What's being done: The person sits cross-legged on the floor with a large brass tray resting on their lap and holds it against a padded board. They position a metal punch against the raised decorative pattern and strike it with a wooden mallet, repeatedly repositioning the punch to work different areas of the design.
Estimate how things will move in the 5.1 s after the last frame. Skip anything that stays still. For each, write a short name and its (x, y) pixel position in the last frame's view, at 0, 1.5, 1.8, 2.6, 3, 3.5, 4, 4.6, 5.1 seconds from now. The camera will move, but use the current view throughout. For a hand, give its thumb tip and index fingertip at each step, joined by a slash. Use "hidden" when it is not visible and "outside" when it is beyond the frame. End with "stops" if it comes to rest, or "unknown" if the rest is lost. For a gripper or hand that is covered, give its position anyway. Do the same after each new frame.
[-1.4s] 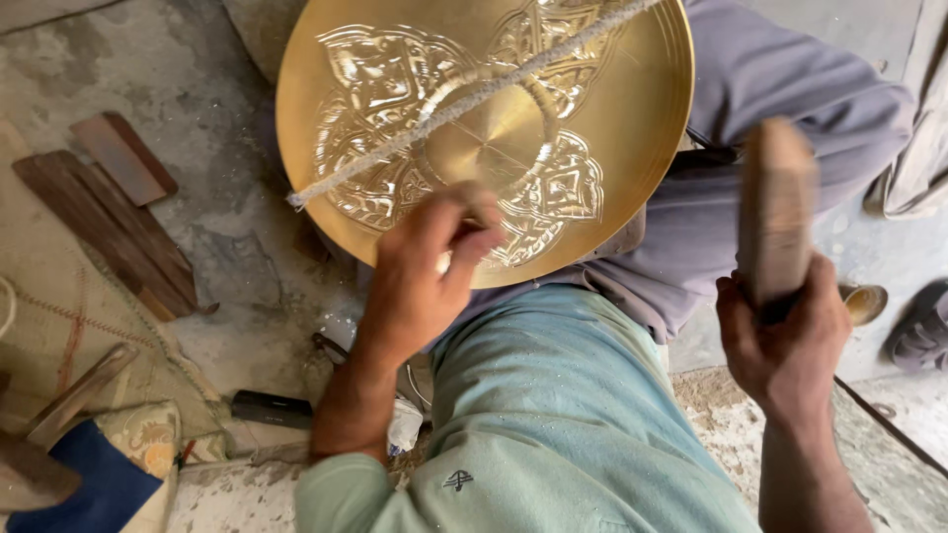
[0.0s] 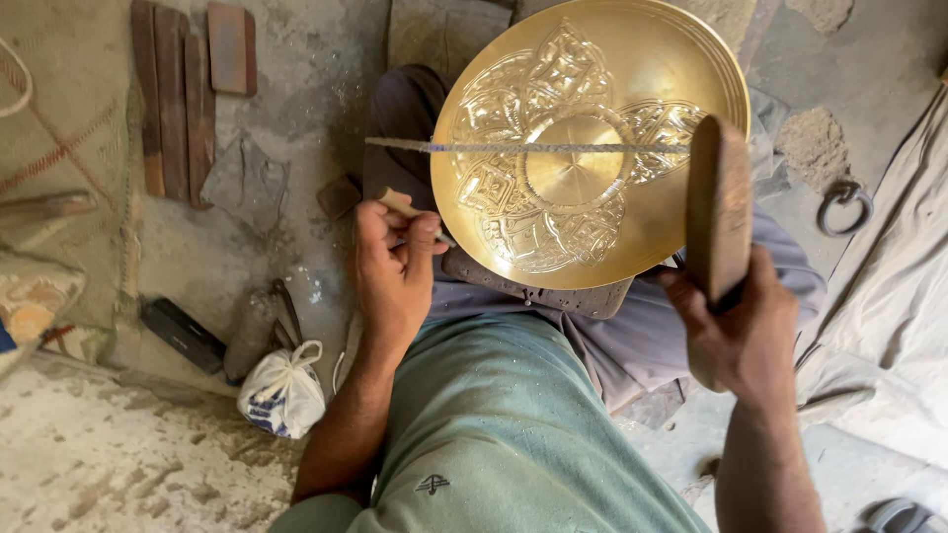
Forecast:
wooden mallet stick: (717, 244) (610, 181) (630, 197) (608, 191) (615, 184) (588, 182) (585, 176) (626, 191) (612, 192)
small metal punch: (415, 216) (471, 199) (473, 214) (467, 216) (464, 229) (467, 229) (463, 228) (463, 243) (462, 244)
left hand: (428, 218)/(410, 202) (483, 214)/(466, 189) (485, 218)/(466, 196) (482, 222)/(464, 214) (482, 228)/(465, 229) (483, 232)/(466, 230) (479, 233)/(462, 230) (479, 238)/(462, 237) (477, 245)/(466, 243)
right hand: (668, 280)/(714, 264) (662, 204)/(669, 131) (661, 211)/(648, 156) (655, 202)/(641, 148) (630, 180)/(616, 124) (647, 179)/(618, 128) (646, 188)/(621, 143) (628, 188)/(601, 144) (608, 176)/(590, 135)

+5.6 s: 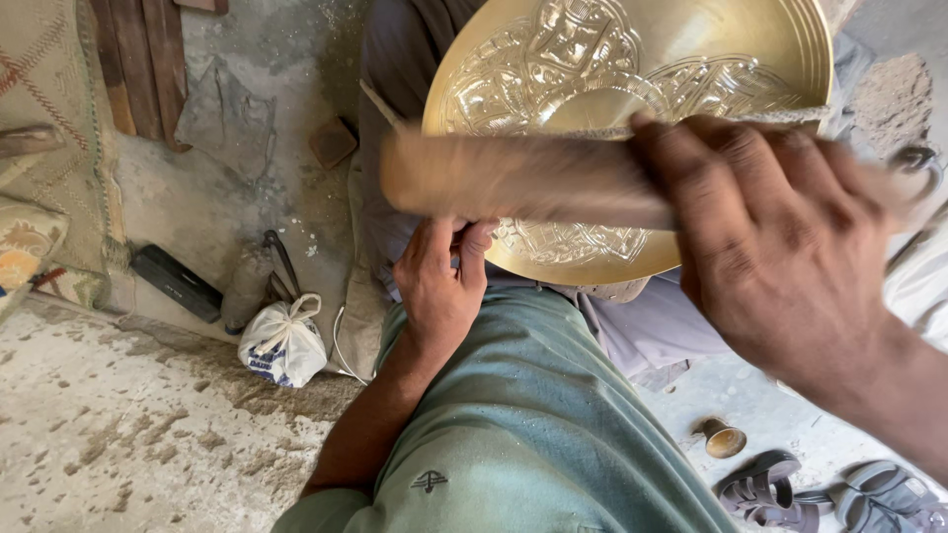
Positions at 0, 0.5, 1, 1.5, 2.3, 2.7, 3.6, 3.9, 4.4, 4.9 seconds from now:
wooden mallet stick: (637, 182) (615, 171) (606, 176) (594, 170) (683, 200) (619, 203) (669, 211) (623, 225) (640, 219) (655, 211)
left hand: (489, 220)/(473, 210) (489, 220)/(478, 219) (490, 229)/(474, 222) (486, 231)/(471, 221) (489, 243)/(471, 239) (489, 244)/(478, 245) (491, 260)/(471, 253) (499, 267)/(474, 266) (489, 255)/(479, 253) (493, 258)/(475, 254)
right hand: (679, 169)/(655, 109) (683, 173)/(655, 116) (668, 175)/(645, 118) (673, 187)/(647, 119) (659, 200)/(632, 136) (651, 205)/(626, 145) (635, 213)/(618, 148) (632, 210)/(599, 152) (696, 211)/(652, 128) (645, 201)/(625, 146)

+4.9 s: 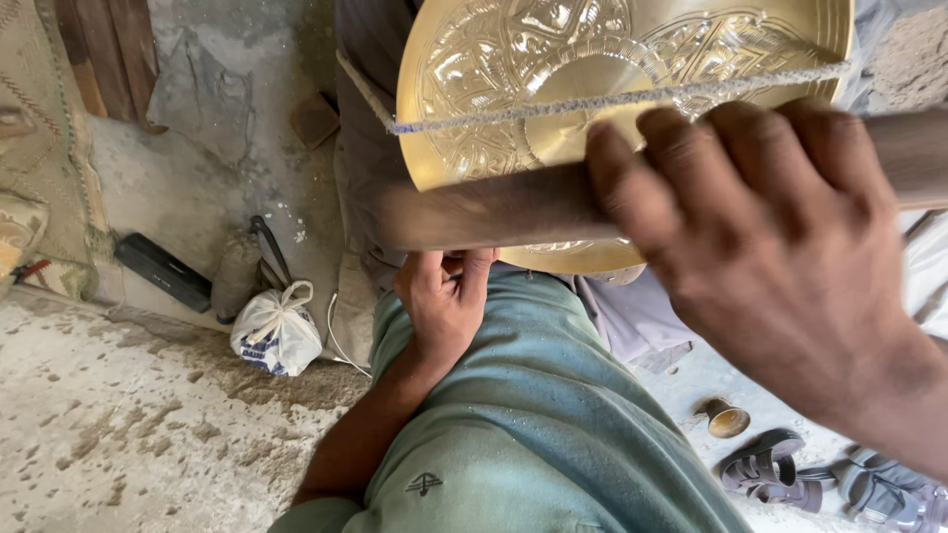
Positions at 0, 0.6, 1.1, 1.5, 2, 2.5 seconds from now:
wooden mallet stick: (659, 190) (669, 184) (668, 191) (622, 218) (591, 239) (584, 255)
left hand: (486, 241)/(467, 237) (492, 247)/(473, 240) (493, 254)/(475, 237) (503, 259)/(481, 249) (506, 258)/(484, 243) (519, 293)/(525, 283)
right hand: (648, 179)/(626, 115) (621, 170)/(612, 118) (619, 177)/(617, 123) (641, 196)/(624, 128) (632, 205)/(608, 143) (631, 230)/(605, 163)

